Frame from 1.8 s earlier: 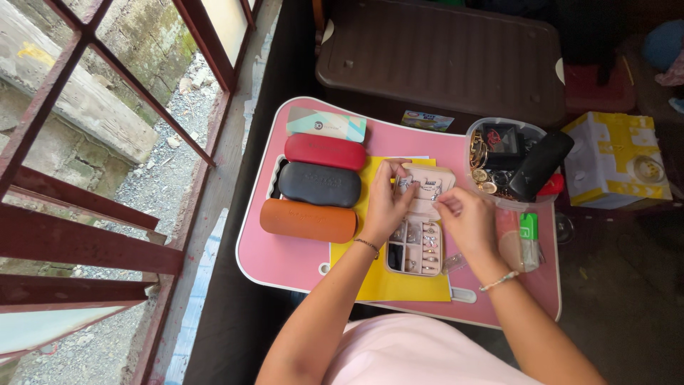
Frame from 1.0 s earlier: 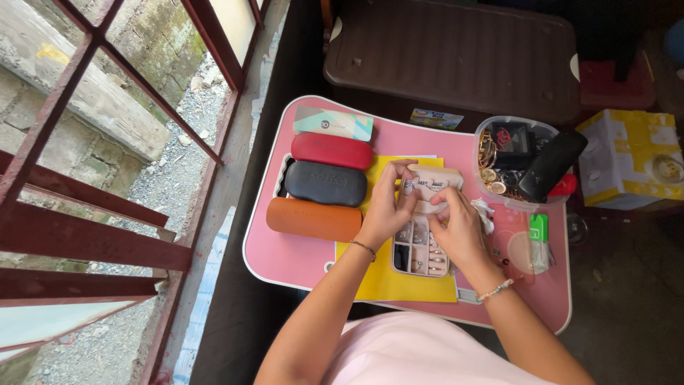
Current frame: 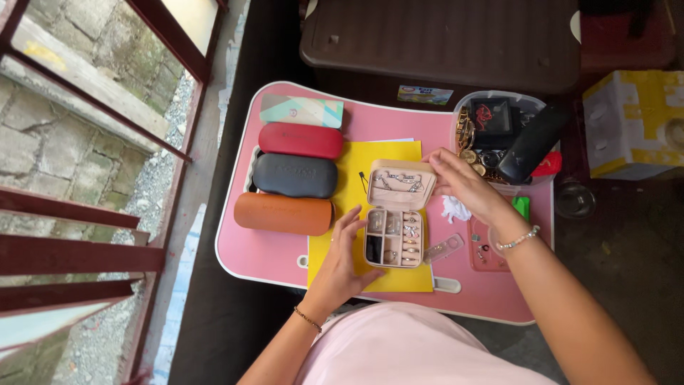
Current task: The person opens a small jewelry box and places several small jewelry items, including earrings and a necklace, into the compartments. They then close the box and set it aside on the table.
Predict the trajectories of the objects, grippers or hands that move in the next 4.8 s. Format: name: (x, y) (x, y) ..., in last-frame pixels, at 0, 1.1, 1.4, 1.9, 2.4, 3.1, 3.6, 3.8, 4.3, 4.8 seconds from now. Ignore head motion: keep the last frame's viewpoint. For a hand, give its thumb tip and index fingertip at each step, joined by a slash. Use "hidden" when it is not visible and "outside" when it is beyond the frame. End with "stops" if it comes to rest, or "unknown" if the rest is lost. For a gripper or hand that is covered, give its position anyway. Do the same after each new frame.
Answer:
beige zippered jewelry box: (398, 214) (395, 201) (394, 201) (395, 207) (398, 222) (391, 216) (395, 217) (408, 217) (424, 197) (402, 163)
small clear plastic earring case: (442, 249) (422, 244) (395, 239) (398, 235) hidden hidden hidden hidden hidden hidden
left hand: (384, 274)/(367, 219) (395, 267)/(372, 196) (395, 264)/(371, 188) (393, 262)/(362, 186) (388, 260)/(379, 204) (389, 254)/(373, 192) (394, 256)/(377, 186) (388, 225)/(383, 182) (374, 190)/(371, 188) (391, 213)/(383, 207)
right hand: (437, 159)/(424, 168) (437, 256)/(427, 237) (405, 255)/(396, 232) (413, 257)/(414, 228) (421, 254)/(434, 219) (408, 237)/(420, 214) (411, 204)/(408, 188) (421, 195)/(408, 184) (436, 171)/(421, 167) (419, 143)/(419, 146)

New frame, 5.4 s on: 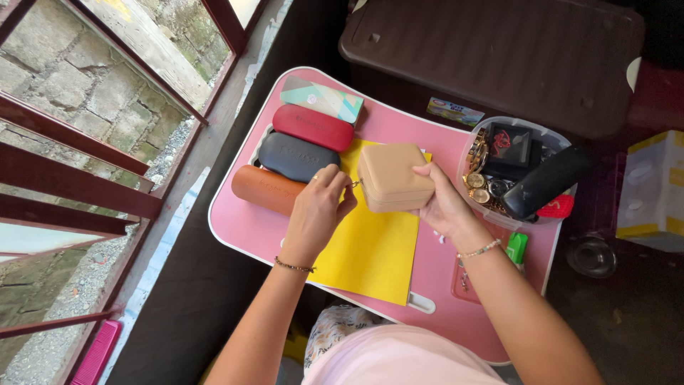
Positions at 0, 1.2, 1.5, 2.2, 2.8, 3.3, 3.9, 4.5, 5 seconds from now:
beige zippered jewelry box: (394, 178) (404, 163) (406, 158) (405, 160) (410, 130) (394, 143) (394, 139) (388, 134) (388, 134)
left hand: (352, 195)/(345, 190) (358, 183)/(351, 178) (364, 183)/(359, 178) (369, 186)/(365, 180) (387, 232)/(387, 230) (337, 225)/(338, 212) (335, 281)/(366, 246) (336, 264)/(364, 234) (473, 236)/(474, 207)
right hand: (421, 166)/(402, 163) (419, 166)/(409, 160) (420, 159)/(409, 154) (416, 158)/(404, 153) (424, 123)/(425, 121) (395, 117)/(399, 119) (373, 109)/(375, 106) (460, 121)/(459, 102) (602, 169)/(618, 156)

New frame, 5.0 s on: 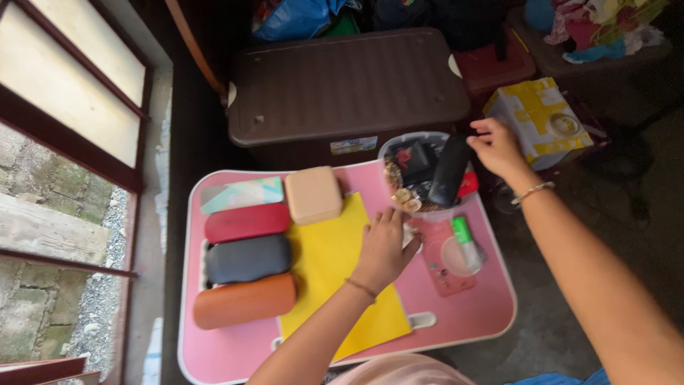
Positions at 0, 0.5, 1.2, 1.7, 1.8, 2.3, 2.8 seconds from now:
slim black glasses case: (450, 170) (461, 168) (351, 238) (332, 257) (325, 262) (314, 267) (323, 268)
left hand: (419, 241)/(406, 218) (470, 203)/(446, 170) (367, 280)/(339, 260) (346, 301)/(320, 283) (334, 297)/(311, 279) (343, 288)/(303, 258) (396, 237)/(372, 214)
right hand: (471, 139)/(474, 126) (468, 140)/(464, 132) (369, 215)/(352, 203) (355, 245)/(340, 222) (357, 245)/(342, 222) (386, 223)/(375, 209) (454, 174)/(445, 165)

